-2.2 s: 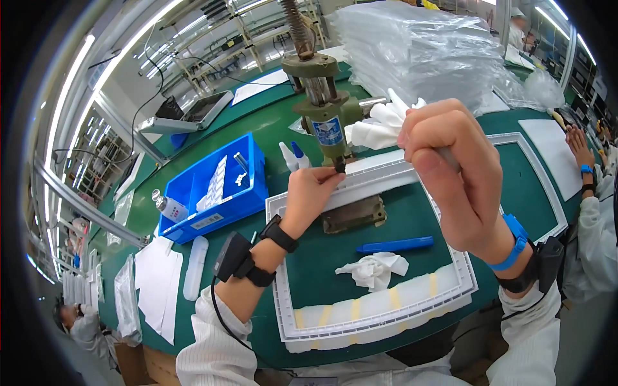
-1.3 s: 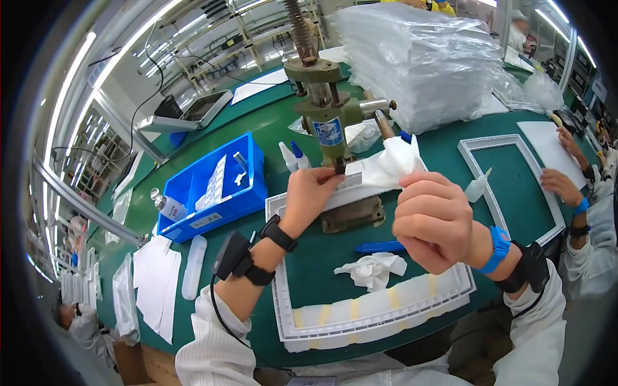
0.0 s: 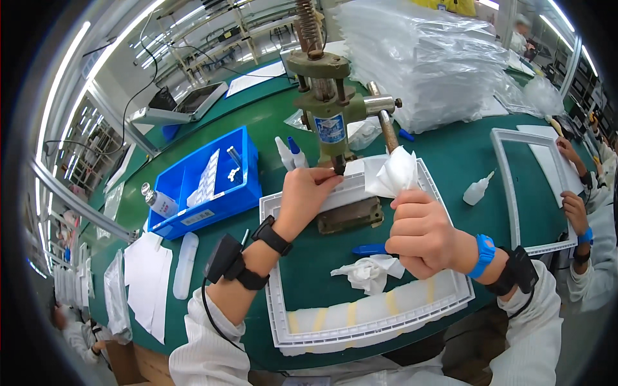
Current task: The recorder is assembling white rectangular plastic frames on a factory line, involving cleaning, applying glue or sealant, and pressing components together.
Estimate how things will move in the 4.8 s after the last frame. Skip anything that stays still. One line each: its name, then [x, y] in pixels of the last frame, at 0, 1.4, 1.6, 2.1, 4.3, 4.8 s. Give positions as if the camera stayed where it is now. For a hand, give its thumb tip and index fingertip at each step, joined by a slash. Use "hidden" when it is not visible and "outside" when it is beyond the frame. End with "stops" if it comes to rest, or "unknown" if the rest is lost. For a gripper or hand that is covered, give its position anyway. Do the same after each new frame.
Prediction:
white rectangular plastic frame: [363, 251] [364, 248] [363, 255] [369, 242] [363, 238] [361, 249]
cloth-wrapped press lever: [398, 169] [384, 172] [393, 171] [415, 159] hidden [390, 130]
left hand: [338, 179]/[331, 174] [338, 181]/[331, 176] [343, 179]/[335, 173] [355, 175]/[352, 171] [353, 173]/[350, 166] [336, 178]/[331, 173]
right hand: [403, 247]/[406, 248] [381, 256]/[390, 251] [394, 243]/[401, 240] [413, 229]/[415, 227] unknown

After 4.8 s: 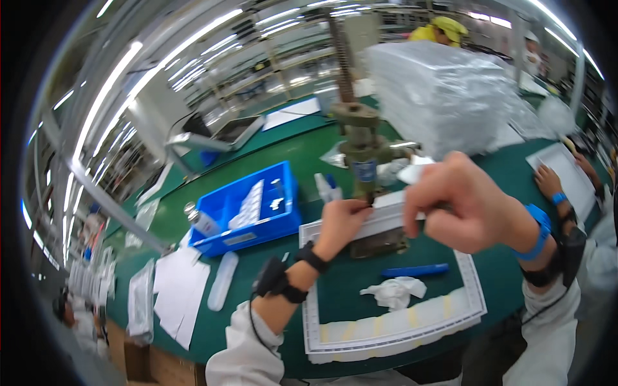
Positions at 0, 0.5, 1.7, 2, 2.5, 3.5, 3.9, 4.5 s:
white rectangular plastic frame: [388, 274] [381, 283] [388, 284] [381, 281] [384, 276] [388, 270] [394, 275] [399, 284]
cloth-wrapped press lever: [415, 172] [427, 165] [398, 207] [397, 205] [406, 206] [384, 90] [390, 93] [390, 93]
small dark pressing block: [370, 207] hidden [361, 210] [361, 209] [364, 207] [340, 218] [334, 228] [341, 234]
left hand: [369, 211]/[364, 207] [365, 216]/[358, 210] [363, 213]/[353, 214] [363, 213]/[353, 214] [366, 213]/[358, 211] [342, 224]/[340, 216] [334, 233]/[332, 227] [341, 238]/[339, 234]
right hand: [433, 219]/[427, 227] [425, 222]/[417, 229] [401, 270]/[409, 267] [398, 267]/[407, 265] [402, 265]/[410, 263] [404, 70]/[393, 69] [496, 283]/[499, 275] [498, 301]/[494, 304]

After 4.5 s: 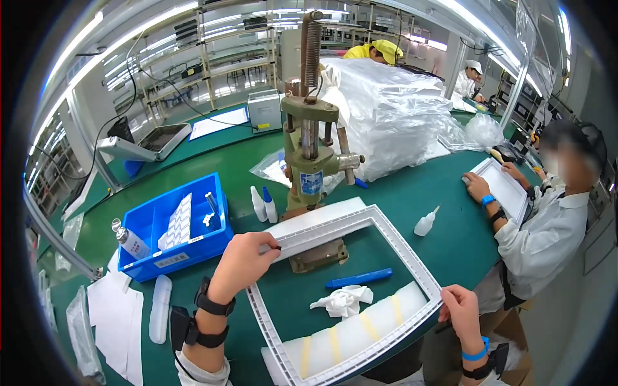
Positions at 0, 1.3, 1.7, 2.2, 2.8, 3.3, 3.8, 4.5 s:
cloth-wrapped press lever: [336, 104] [336, 104] [336, 104] [336, 104] [336, 104] [336, 104] [324, 100] [357, 116]
small dark pressing block: [276, 249] hidden hidden hidden hidden [306, 245] [305, 217] [303, 215]
left hand: [277, 253]/[274, 249] [284, 379]/[288, 371] outside outside/[353, 385] outside [306, 251]/[302, 243] [307, 222]/[301, 219] [304, 221]/[297, 218]
right hand: [443, 293]/[439, 296] [366, 209]/[367, 206] [413, 258]/[402, 247] [438, 325]/[421, 272] [429, 343]/[423, 293] [446, 192]/[431, 172] [306, 71]/[320, 62] [364, 50]/[357, 52]

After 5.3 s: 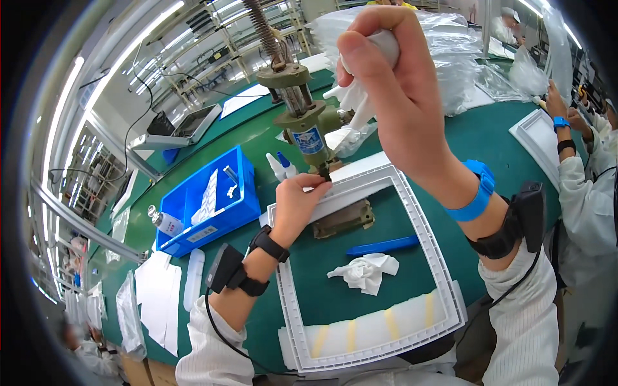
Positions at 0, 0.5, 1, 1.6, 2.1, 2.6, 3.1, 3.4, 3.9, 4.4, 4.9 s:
cloth-wrapped press lever: [359, 92] [354, 90] [368, 124] [362, 138] [368, 121] [371, 143] [367, 138] [380, 142] [376, 137] [370, 137] [369, 133]
left hand: [328, 184]/[320, 179] [328, 185]/[321, 180] [328, 184]/[321, 179] [327, 183]/[321, 180] [327, 182]/[320, 178] [320, 186]/[313, 183] [310, 187]/[307, 184] [325, 183]/[319, 181] stops
right hand: [351, 45]/[357, 38] [340, 27]/[345, 26] [361, 88]/[368, 73] [373, 156]/[388, 138] [365, 83]/[363, 77] [378, 203]/[380, 196] [364, 203]/[367, 195] [375, 163]/[374, 159] [379, 155]/[378, 150] [384, 165]/[383, 160] [377, 144]/[373, 138]

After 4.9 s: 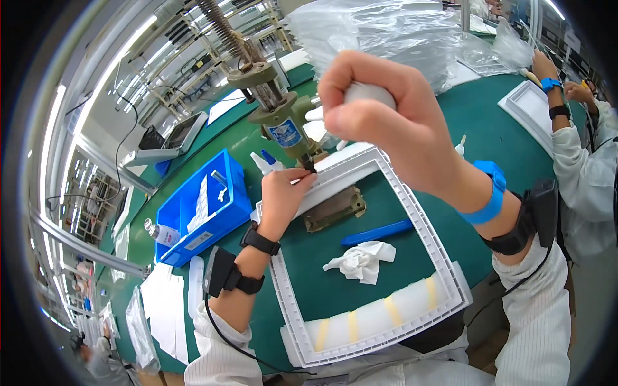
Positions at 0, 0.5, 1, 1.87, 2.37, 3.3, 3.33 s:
cloth-wrapped press lever: [333, 114] [343, 135] [340, 128] [345, 139] [353, 148] [361, 154] [362, 153]
right hand: [342, 124]/[339, 119] [372, 195]/[372, 187] [385, 187]/[350, 180] [392, 220]/[376, 240] [380, 226]/[387, 225] [374, 221]/[380, 219] [376, 220]/[382, 218]

